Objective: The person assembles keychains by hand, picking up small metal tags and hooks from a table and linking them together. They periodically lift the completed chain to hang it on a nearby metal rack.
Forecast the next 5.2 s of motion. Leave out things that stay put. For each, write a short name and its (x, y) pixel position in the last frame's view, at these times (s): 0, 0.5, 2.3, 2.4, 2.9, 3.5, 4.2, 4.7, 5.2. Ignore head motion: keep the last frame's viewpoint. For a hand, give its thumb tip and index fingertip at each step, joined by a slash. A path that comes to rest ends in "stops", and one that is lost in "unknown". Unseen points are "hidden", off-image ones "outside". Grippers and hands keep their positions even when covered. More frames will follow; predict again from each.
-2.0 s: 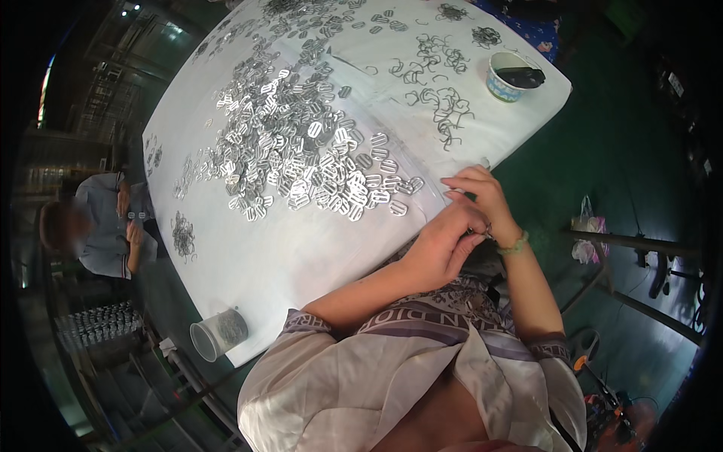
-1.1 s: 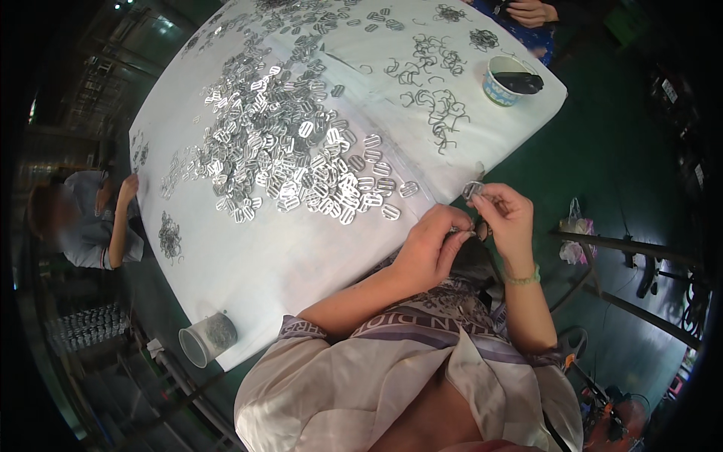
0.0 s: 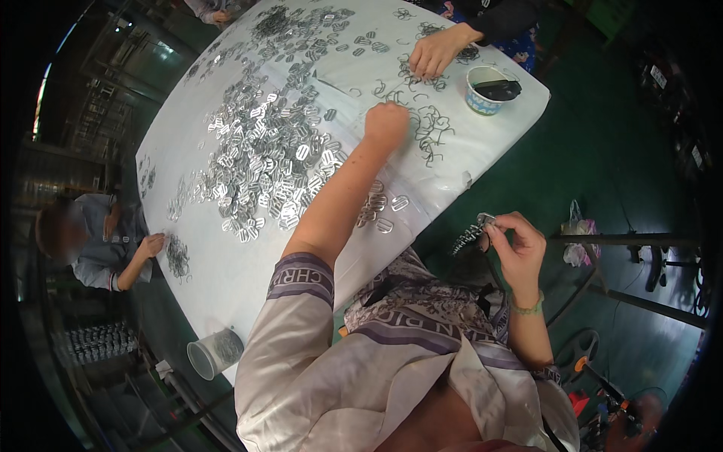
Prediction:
long chain of metal tags and hooks: (471, 233) (467, 216) (465, 219) (466, 214) (480, 222) (484, 219) (493, 206) (520, 225) (539, 227)
slotted metal tag: (486, 220) (483, 209) (466, 212) (476, 208) (502, 208) (508, 207) (526, 192) hidden hidden
curved wire hook: hidden hidden hidden hidden hidden hidden (521, 178) (555, 192) hidden
left hand: (394, 120)/(394, 120) (438, 159)/(439, 154) (451, 231)/(455, 227) (441, 211)/(445, 204) (406, 114)/(406, 114) (406, 111)/(406, 111) (509, 186)/(508, 181) (541, 200)/(540, 195) (583, 210)/(588, 206)
right hand: (487, 227)/(491, 223) (485, 217)/(488, 213) (474, 213)/(477, 209) (481, 211)/(485, 208) (508, 211)/(511, 208) (513, 211)/(518, 208) (530, 197)/(533, 194) (549, 217)/(552, 214) (577, 215)/(584, 206)

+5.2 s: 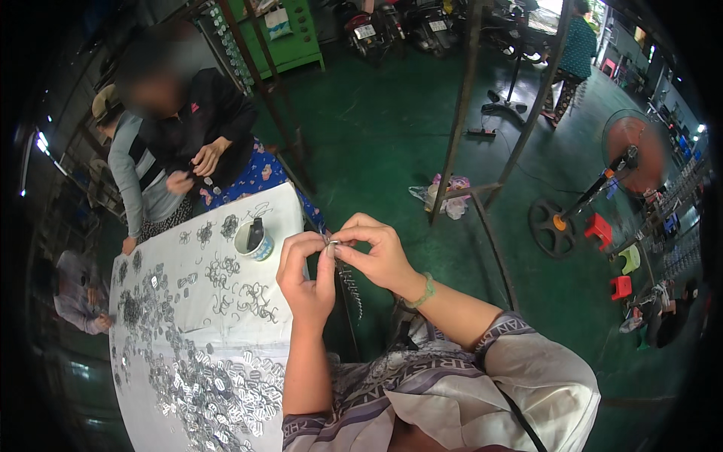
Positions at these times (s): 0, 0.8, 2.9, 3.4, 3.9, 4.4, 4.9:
long chain of metal tags and hooks: (347, 277) (480, 169) hidden (610, 174) (605, 173) (604, 178) (595, 186)
left hand: (327, 248)/(321, 246) (368, 261)/(366, 255) (383, 293)/(383, 289) (380, 303)/(381, 300) (381, 310)/(381, 306) stops
right hand: (334, 251)/(331, 241) (517, 71)/(513, 72) unknown

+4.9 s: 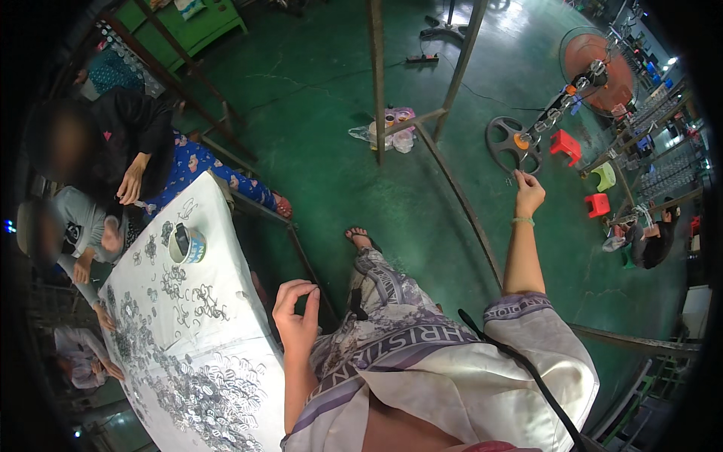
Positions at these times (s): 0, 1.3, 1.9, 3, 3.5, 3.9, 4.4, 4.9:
short chain of metal tags and hooks: hidden (285, 323) (302, 333) (270, 333) (274, 324) (272, 318) (270, 318) (262, 323)
slotted metal tag: hidden (242, 369) (243, 368) (256, 337) (259, 326) (259, 323) (259, 321) hidden
left hand: (313, 292)/(312, 289) (296, 323)/(285, 322) (311, 339)/(303, 342) (273, 342)/(253, 339) (202, 328)/(202, 327) (191, 318)/(189, 317) (199, 322)/(196, 321) (261, 334)/(255, 337)
right hand: (516, 170)/(519, 173) (289, 327)/(282, 323) (258, 356)/(245, 355) (271, 325)/(265, 324) (273, 317)/(268, 313) (275, 315)/(270, 311) (273, 312)/(269, 310) (274, 321)/(267, 319)

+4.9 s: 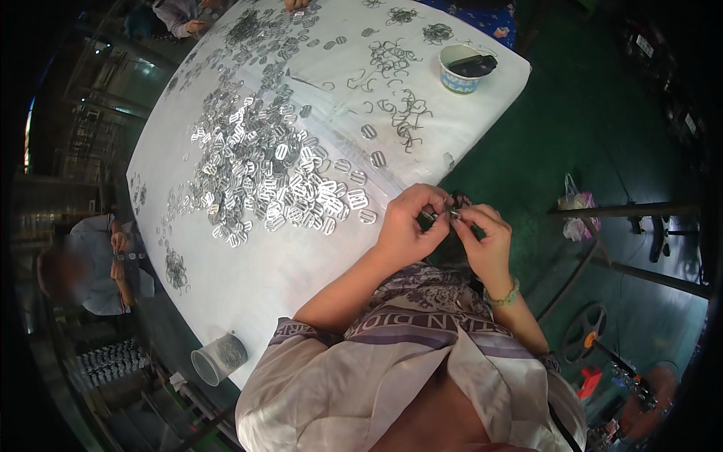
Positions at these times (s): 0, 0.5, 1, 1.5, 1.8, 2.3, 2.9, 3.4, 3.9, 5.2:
short chain of metal tags and hooks: (453, 212) (443, 231) (419, 232) (437, 217) (438, 214) (454, 207) (461, 212) (447, 217) (452, 217) (444, 243)
slotted metal tag: (377, 159) (377, 159) (413, 166) (441, 201) (436, 208) (460, 205) (467, 211) (458, 209) hidden hidden
left hand: (443, 218)/(437, 212) (435, 241)/(431, 237) (425, 233)/(420, 226) (433, 224)/(424, 218) (434, 230)/(427, 221) (402, 176)/(381, 147) (377, 120)/(379, 118) (423, 187)/(424, 184) (443, 224)/(442, 216) (432, 248)/(434, 240)
right hand: (456, 221)/(457, 214) (393, 174)/(391, 156) (416, 169)/(409, 158) (447, 206)/(437, 182) (447, 212)/(435, 190) (467, 214)/(458, 191) (472, 219)/(466, 198) (463, 215)/(462, 207) (458, 218)/(457, 210) (388, 191)/(388, 180)

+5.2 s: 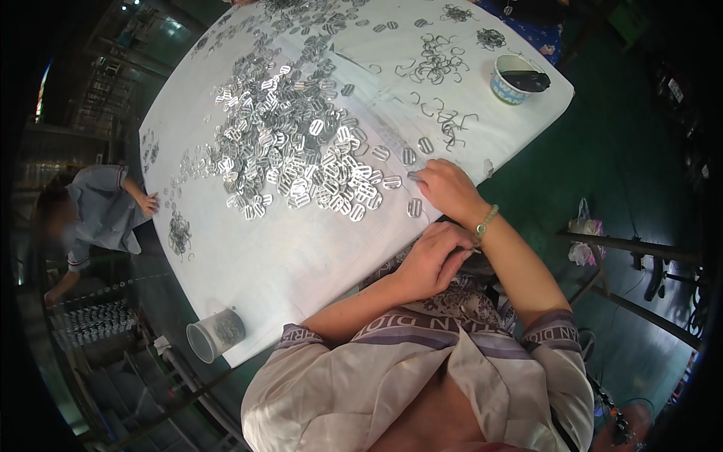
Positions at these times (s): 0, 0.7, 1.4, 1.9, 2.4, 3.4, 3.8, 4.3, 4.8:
short chain of metal tags and hooks: (476, 249) (482, 221) (487, 220) (485, 224) (487, 221) (493, 219) (491, 225) (481, 236) (471, 209)
slotted metal tag: (415, 176) (489, 213) (504, 221) (503, 220) (502, 220) hidden hidden hidden hidden
slotted metal tag: (426, 145) (426, 145) (426, 145) (426, 145) (426, 145) (426, 145) (426, 145) (426, 144) (473, 183)
left hand: (463, 252)/(468, 245) (471, 231)/(472, 222) (413, 113)/(414, 112) (411, 108)/(414, 107) (433, 113)/(431, 112) (484, 221)/(487, 212) (483, 228)/(484, 220) (470, 243)/(471, 240) (461, 218)/(461, 214)
right hand: (421, 187)/(422, 176) (491, 222)/(493, 218) (503, 228)/(504, 225) (502, 229)/(503, 225) (498, 228)/(501, 224) (496, 224)/(500, 221) (496, 230)/(497, 223) (426, 152)/(428, 137) (473, 192)/(471, 184)

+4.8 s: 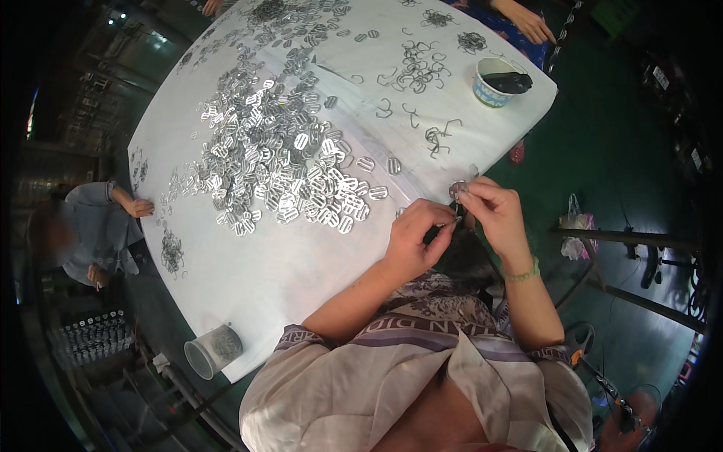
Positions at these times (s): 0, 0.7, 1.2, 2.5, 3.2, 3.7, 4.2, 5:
short chain of metal tags and hooks: (458, 216) (474, 219) (482, 225) (493, 222) (476, 231) (465, 262) (458, 239) (461, 231)
slotted metal tag: (459, 190) (489, 214) (496, 222) (503, 220) hidden hidden hidden hidden
slotted metal tag: (401, 214) (401, 214) (401, 214) (401, 214) (401, 214) (402, 215) (462, 217) (481, 227)
left hand: (448, 225)/(448, 221) (394, 110)/(396, 107) (398, 79)/(393, 81) (427, 84)/(427, 81) (471, 235)/(474, 228) (452, 267)/(456, 264) (447, 249)/(452, 242) (405, 149)/(406, 142)
right hand: (459, 198)/(456, 190) (488, 220)/(488, 215) (495, 227)/(497, 221) (500, 225)/(503, 219) (483, 235)/(486, 222) (406, 220)/(405, 205) (458, 225)/(444, 200) (485, 233)/(482, 223)

